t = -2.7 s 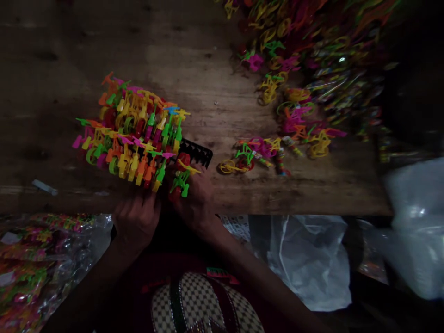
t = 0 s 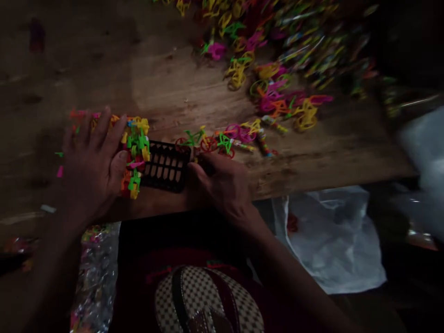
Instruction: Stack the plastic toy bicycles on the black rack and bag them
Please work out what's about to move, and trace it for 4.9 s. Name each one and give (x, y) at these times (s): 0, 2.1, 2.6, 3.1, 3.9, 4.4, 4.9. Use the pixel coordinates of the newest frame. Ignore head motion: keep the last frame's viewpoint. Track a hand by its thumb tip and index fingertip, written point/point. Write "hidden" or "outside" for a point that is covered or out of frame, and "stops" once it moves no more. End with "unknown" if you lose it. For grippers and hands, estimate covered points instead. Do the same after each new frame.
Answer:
green toy bicycle with red wheels: (194, 142) (204, 102) stops
pink toy bicycle with green handlebar: (214, 50) (214, 50) (214, 50) (209, 34) (188, 108) (206, 14) (268, 45)
right hand: (192, 165)/(193, 165) (299, 19)/(289, 24) (236, 26)/(228, 40) (232, 28)/(215, 46) (228, 81)/(214, 88) (257, 60)/(235, 65) (259, 70)/(223, 89)

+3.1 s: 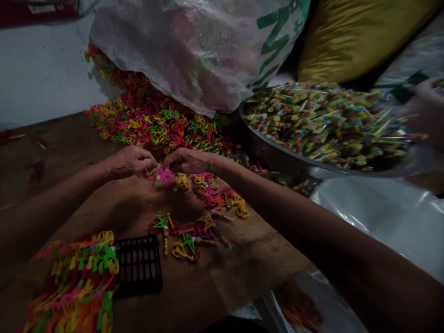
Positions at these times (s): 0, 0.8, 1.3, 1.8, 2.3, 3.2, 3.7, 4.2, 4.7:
pink toy bicycle with green handlebar: (161, 175) (159, 215) (154, 177) (182, 222) (168, 278) (148, 284) (149, 285) (149, 291) (149, 284)
left hand: (153, 164)/(153, 172) (149, 206)/(149, 206) (153, 199)/(152, 203) (176, 260)/(169, 234) (154, 286)/(155, 273) (139, 285)/(144, 273) (133, 296)/(141, 274) (132, 286)/(130, 268) (135, 286)/(128, 269)
right hand: (173, 174)/(166, 182) (180, 202)/(173, 203) (188, 205)/(178, 201) (172, 260)/(165, 245) outside/(172, 314) outside/(160, 327) (137, 310)/(144, 302) (131, 328)/(142, 320) (131, 330)/(142, 317)

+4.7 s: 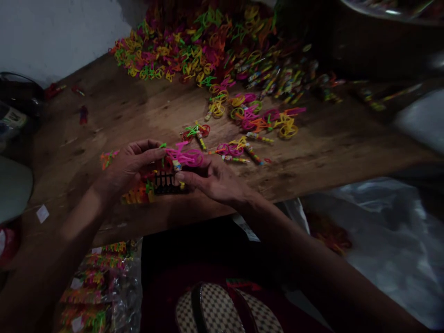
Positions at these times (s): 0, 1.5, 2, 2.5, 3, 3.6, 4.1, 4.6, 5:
pink toy bicycle with green handlebar: (182, 157) (207, 152) (214, 145) (210, 149) (215, 149) (209, 152) (210, 158) (198, 177) (172, 187)
left hand: (170, 156)/(163, 152) (212, 148)/(197, 152) (215, 147)/(198, 145) (206, 149)/(195, 146) (217, 148)/(202, 146) (198, 152)/(191, 144) (201, 159)/(197, 151) (180, 161)/(186, 148) (140, 167)/(143, 149)
right hand: (169, 177)/(176, 182) (200, 148)/(199, 152) (205, 139)/(204, 146) (201, 144)/(201, 148) (205, 141)/(202, 149) (194, 176)/(191, 178) (191, 183)/(202, 190) (187, 192)/(189, 196) (168, 189)/(165, 193)

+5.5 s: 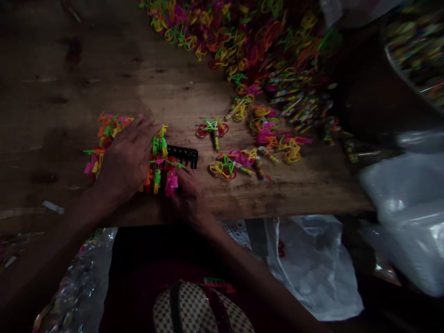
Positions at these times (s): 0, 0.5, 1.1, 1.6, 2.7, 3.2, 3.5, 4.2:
pink toy bicycle with green handlebar: (171, 179) (165, 172) (180, 168) (194, 165) (183, 209) (181, 205) (178, 207) (175, 209)
left hand: (151, 145)/(162, 126) (185, 172)/(184, 168) (179, 164)/(181, 164) (194, 163)/(197, 137) (152, 196)/(154, 183) (157, 189)/(154, 185) (154, 192)/(151, 189) (156, 193)/(152, 185)
right hand: (171, 181)/(164, 184) (166, 180)/(161, 181) (164, 177)/(160, 178) (180, 176)/(175, 178) (177, 211)/(168, 207) stops

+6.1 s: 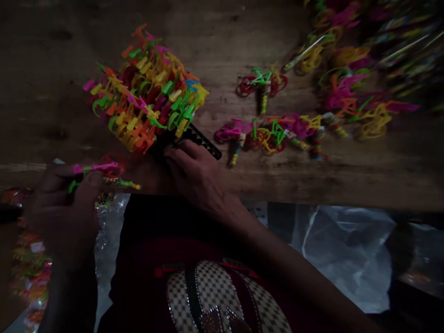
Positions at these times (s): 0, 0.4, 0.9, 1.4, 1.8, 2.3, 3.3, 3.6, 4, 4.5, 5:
black plastic rack with stacked toy bicycles: (157, 111) (152, 110) (153, 121) (155, 123) (155, 124) (150, 121) (149, 122) (155, 122) (161, 124) (164, 131) (169, 123)
green toy bicycle with pink handlebar: (142, 178) (136, 190) (154, 203) (160, 204) (161, 202) (158, 200) (165, 202) (168, 205) (183, 193) (184, 188) (179, 192)
right hand: (172, 157)/(163, 160) (171, 158)/(165, 165) (177, 165)/(171, 166) (185, 165)/(176, 163) (184, 165)/(174, 166) (176, 165)/(172, 166) (184, 162)/(177, 165) (186, 161)/(180, 165) (197, 156)/(191, 160) (212, 151)/(205, 156) (216, 144)/(208, 147)

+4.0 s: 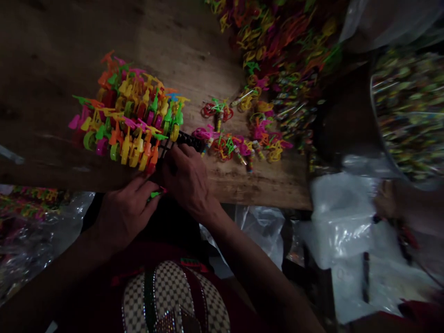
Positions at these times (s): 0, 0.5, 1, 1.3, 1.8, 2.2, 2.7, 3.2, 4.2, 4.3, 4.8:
black plastic rack with stacked toy bicycles: (141, 124) (143, 131) (149, 125) (162, 130) stops
pink toy bicycle with green handlebar: (206, 135) (206, 135) (206, 135) (206, 135) (215, 119) (227, 122) (215, 142) stops
green toy bicycle with pink handlebar: (154, 194) (156, 189) (153, 191) (153, 193) (157, 188) (150, 198) (168, 191) (176, 199) (181, 169) (179, 166) (172, 166)
left hand: (157, 192)/(158, 189) (165, 190)/(163, 188) (165, 189)/(163, 186) (165, 191)/(164, 187) (174, 188)/(164, 184) (164, 193)/(160, 190) (174, 191)/(172, 192) (193, 203)/(183, 185) unknown
right hand: (169, 160)/(163, 164) (182, 157)/(175, 161) (185, 151)/(179, 153) (234, 160)/(231, 162) (207, 138)/(209, 143) (221, 139)/(216, 140) (218, 180)/(211, 180) (188, 203)/(176, 193) (180, 173)/(168, 162) (177, 169)/(165, 162) (173, 166)/(162, 162)

